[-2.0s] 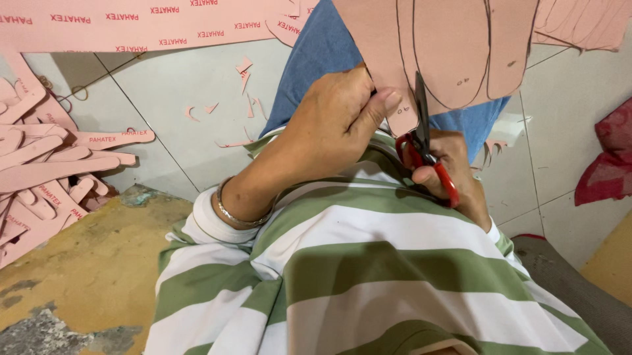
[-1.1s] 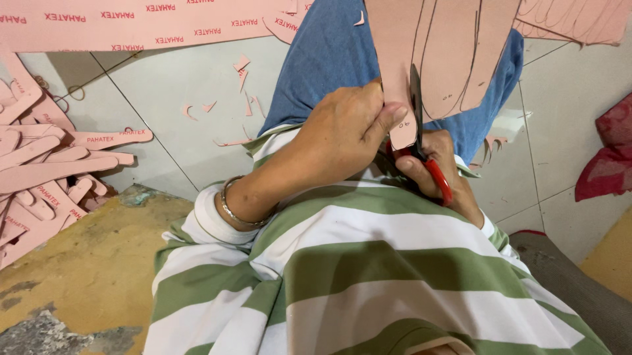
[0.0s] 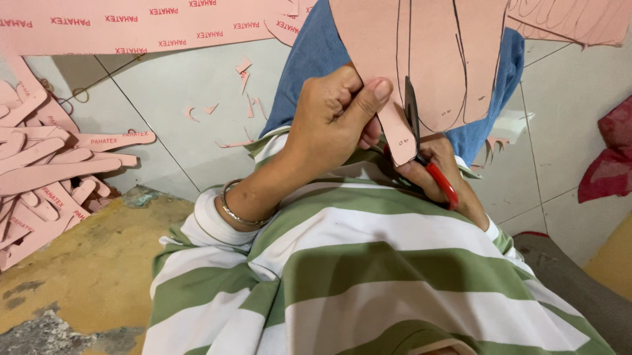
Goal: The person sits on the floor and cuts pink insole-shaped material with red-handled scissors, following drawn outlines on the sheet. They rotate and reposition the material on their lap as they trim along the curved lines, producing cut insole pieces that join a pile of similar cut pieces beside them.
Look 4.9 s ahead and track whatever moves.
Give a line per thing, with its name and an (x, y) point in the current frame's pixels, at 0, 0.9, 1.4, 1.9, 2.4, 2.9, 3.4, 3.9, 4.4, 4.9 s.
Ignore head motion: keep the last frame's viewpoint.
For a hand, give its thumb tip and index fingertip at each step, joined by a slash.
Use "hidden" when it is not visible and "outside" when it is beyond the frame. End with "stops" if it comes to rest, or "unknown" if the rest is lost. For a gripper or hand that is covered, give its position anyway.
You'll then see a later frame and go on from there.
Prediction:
red-handled scissors: (420, 153) (425, 156) (437, 152) (443, 153) (439, 140) (425, 123) (431, 128) (425, 119) (433, 120) (423, 110)
pink sheet with drawn outlines: (430, 54) (432, 56) (444, 33) (445, 35) (451, 47) (435, 37) (436, 44) (434, 43) (444, 42) (431, 43)
left hand: (384, 83)/(381, 103) (385, 92)/(385, 110) (389, 74)/(396, 93) (407, 92)/(405, 128) (419, 114)/(400, 150) (407, 88)/(394, 114) (408, 87)/(395, 121) (409, 90)/(397, 124) (415, 105)/(413, 135) (412, 102)/(407, 131)
right hand: (398, 161)/(398, 159) (410, 171)/(397, 152) (423, 195)/(417, 181) (432, 193)/(397, 156) (404, 141)/(398, 133) (399, 165)/(412, 162) (401, 171)/(405, 142) (407, 172)/(406, 151) (401, 168)/(392, 146) (398, 162)/(396, 145)

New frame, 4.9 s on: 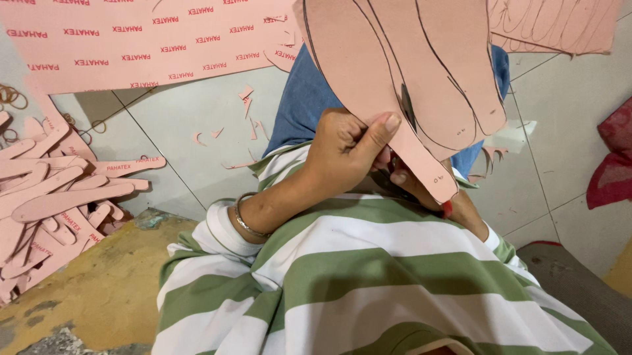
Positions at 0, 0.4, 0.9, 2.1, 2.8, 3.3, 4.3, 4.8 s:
red-handled scissors: (413, 126) (401, 117) (416, 136) (409, 117) (458, 156) (433, 159) stops
pink sheet with drawn outlines: (407, 67) (397, 61) (413, 79) (411, 71) (382, 34) (395, 62) (408, 36) (404, 44)
pink insole piece: hidden hidden hidden hidden hidden hidden (401, 163) outside
left hand: (394, 121)/(394, 147) (362, 90)/(368, 107) (384, 112)/(392, 125) (379, 100)/(386, 110) (341, 48)/(339, 79) (360, 68)/(355, 98) (374, 80)/(366, 72) (370, 72)/(366, 96)
right hand: (393, 176)/(390, 160) (392, 178)/(392, 166) (396, 178)/(386, 165) (401, 176)/(388, 163) (483, 201)/(425, 167) (468, 194)/(426, 185) (449, 165)/(404, 185) (484, 189)/(424, 188)

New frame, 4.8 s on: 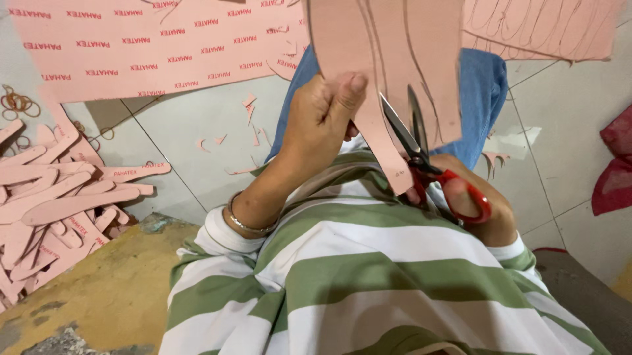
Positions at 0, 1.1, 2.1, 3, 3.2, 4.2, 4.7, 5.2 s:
red-handled scissors: (422, 163) (417, 161) (414, 157) (411, 166) (411, 166) (418, 155) (421, 152) (416, 142)
pink sheet with drawn outlines: (395, 59) (420, 86) (412, 80) (413, 84) (414, 87) (432, 89) (438, 83) (435, 76)
left hand: (364, 83)/(363, 104) (385, 127)/(395, 142) (380, 109)/(382, 117) (378, 103)/(376, 115) (388, 104)/(383, 116) (400, 115)/(391, 128) (402, 116)/(397, 123) (398, 97)/(391, 96)
right hand: (466, 188)/(417, 190) (416, 192)/(393, 180) (415, 189)/(397, 173) (413, 190)/(399, 180) (414, 187)/(398, 173) (423, 177)/(406, 167) (415, 172)/(401, 156) (412, 160)/(397, 146)

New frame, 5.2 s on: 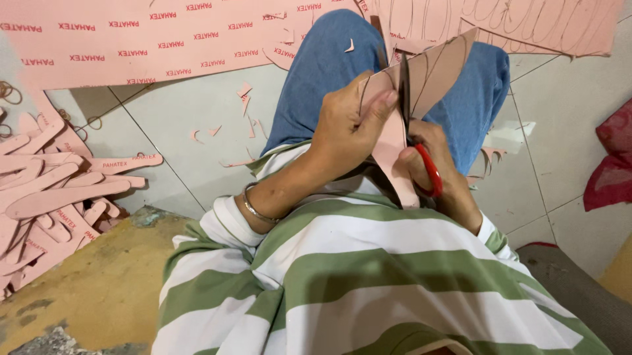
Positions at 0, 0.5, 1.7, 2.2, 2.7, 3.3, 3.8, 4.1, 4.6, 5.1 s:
red-handled scissors: (410, 138) (409, 136) (432, 126) (431, 84) (414, 89) (412, 85) (397, 95) (422, 98) (424, 102) (394, 65)
pink sheet with drawn outlines: (430, 74) (426, 71) (465, 83) (385, 45) stops
pink insole piece: hidden hidden hidden (364, 97) (303, 66) (313, 58) (306, 69) (376, 124) (382, 135) (320, 53)
left hand: (393, 94)/(386, 93) (392, 93)/(389, 89) (421, 120)/(418, 114) (344, 74)/(343, 41) (299, 30)/outside (327, 66)/(318, 27) (311, 64)/(298, 49) (377, 136)/(368, 126) (380, 141)/(377, 138) (318, 49)/(314, 38)
right hand: (406, 156)/(391, 142) (400, 153)/(391, 144) (434, 146)/(410, 137) (438, 88)/(398, 115) (405, 82)/(389, 101) (403, 83)/(390, 99) (383, 104)/(373, 116) (398, 107)/(391, 114) (409, 105)/(397, 116) (368, 66)/(362, 77)

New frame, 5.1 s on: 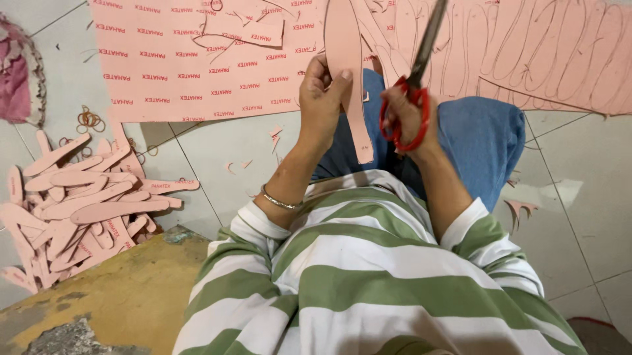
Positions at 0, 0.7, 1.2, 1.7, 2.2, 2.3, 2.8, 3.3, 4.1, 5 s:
red-handled scissors: (413, 87) (393, 98) (388, 111) (385, 114) (386, 116) (387, 117) (383, 119) (385, 120) (387, 121) (382, 115)
pink insole piece: (348, 74) (352, 95) (358, 112) (358, 116) (359, 121) (361, 122) (358, 124) (360, 125) (363, 126) (355, 115)
left hand: (345, 70)/(343, 62) (347, 88)/(350, 86) (353, 93)/(356, 90) (352, 95)/(356, 95) (355, 98)/(356, 100) (356, 100)/(357, 101) (354, 102)/(357, 102) (358, 107)/(360, 103) (360, 109)/(361, 108) (354, 108)/(354, 108)
right hand: (389, 87)/(385, 98) (391, 102)/(371, 109) (382, 111)/(371, 119) (380, 115)/(373, 126) (386, 115)/(375, 131) (386, 118)/(376, 133) (384, 123)/(369, 130) (389, 119)/(375, 135) (388, 122)/(378, 139) (376, 115)/(381, 140)

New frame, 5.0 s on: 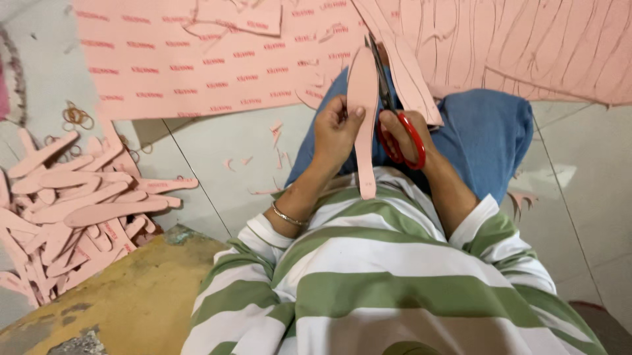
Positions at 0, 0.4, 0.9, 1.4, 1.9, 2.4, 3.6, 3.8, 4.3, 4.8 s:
red-handled scissors: (391, 112) (390, 110) (387, 107) (387, 104) (467, 84) (462, 85) (428, 78) (416, 80) (409, 89) (433, 81)
pink insole piece: (363, 113) (362, 114) (355, 114) (355, 113) (369, 126) (369, 126) (385, 125) (375, 126) (354, 103) (383, 86)
left hand: (362, 107)/(362, 106) (361, 105)/(362, 101) (355, 104)/(357, 100) (358, 98)/(358, 91) (376, 110)/(370, 109) (375, 111)/(371, 108) (383, 126)/(377, 123) (380, 125)/(374, 116) (357, 100)/(355, 88) (375, 85)/(374, 68)
right hand: (385, 113)/(390, 138) (389, 108)/(389, 136) (386, 103)/(377, 135) (383, 98)/(385, 133) (479, 35)/(455, 63) (462, 41)/(446, 65) (400, 69)/(403, 91) (390, 80)/(400, 98) (394, 96)/(397, 112) (414, 82)/(410, 104)

